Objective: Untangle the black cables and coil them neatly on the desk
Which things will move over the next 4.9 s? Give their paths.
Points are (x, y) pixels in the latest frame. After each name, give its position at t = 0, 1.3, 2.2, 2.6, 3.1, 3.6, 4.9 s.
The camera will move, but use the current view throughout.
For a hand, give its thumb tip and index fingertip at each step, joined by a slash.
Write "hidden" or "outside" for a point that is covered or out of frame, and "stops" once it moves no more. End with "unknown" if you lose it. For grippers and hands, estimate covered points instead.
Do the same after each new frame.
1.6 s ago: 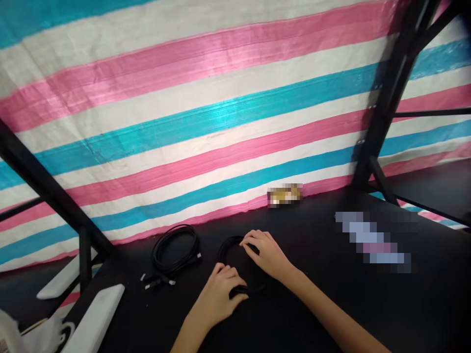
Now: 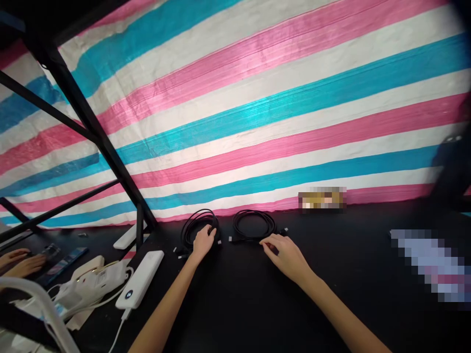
loosely looped black cable: (199, 229) (203, 231) (220, 222) (250, 247) (248, 249) (237, 246) (251, 259)
left hand: (215, 229)/(215, 231) (189, 223)/(189, 221) (213, 217)/(215, 217) (250, 242)/(252, 253) (222, 244)/(223, 250) (220, 256)/(210, 265) (290, 305)/(285, 297)
right hand: (267, 244)/(262, 247) (267, 247)/(263, 251) (270, 232)/(259, 227) (262, 242)/(258, 235) (265, 242)/(264, 248) (284, 223)/(271, 221) (263, 236)/(256, 243)

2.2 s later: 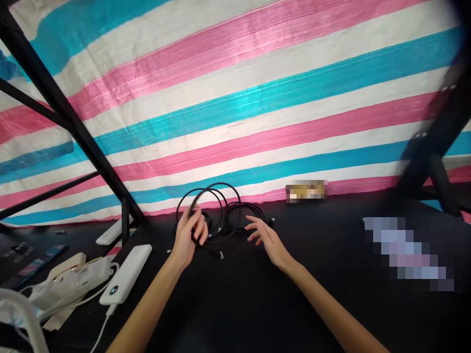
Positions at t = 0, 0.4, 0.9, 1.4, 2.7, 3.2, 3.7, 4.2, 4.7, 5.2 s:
loosely looped black cable: (208, 213) (238, 237) (237, 239) (227, 237) (239, 249) (240, 262) (229, 293) (222, 299) (225, 280) (225, 271)
left hand: (201, 209)/(203, 209) (239, 232)/(240, 243) (211, 235)/(212, 241) (208, 247)/(198, 256) (274, 289)/(270, 282) (269, 287)/(272, 279) (258, 283)/(255, 269) (243, 289)/(248, 278) (250, 288)/(253, 274) (250, 272)/(249, 258)
right hand: (257, 223)/(247, 218) (250, 232)/(246, 226) (252, 232)/(252, 237) (271, 213)/(259, 212) (251, 226)/(244, 233) (255, 229)/(243, 236) (259, 257)/(251, 257) (258, 289)/(260, 298) (257, 290)/(260, 289) (255, 273)/(255, 281)

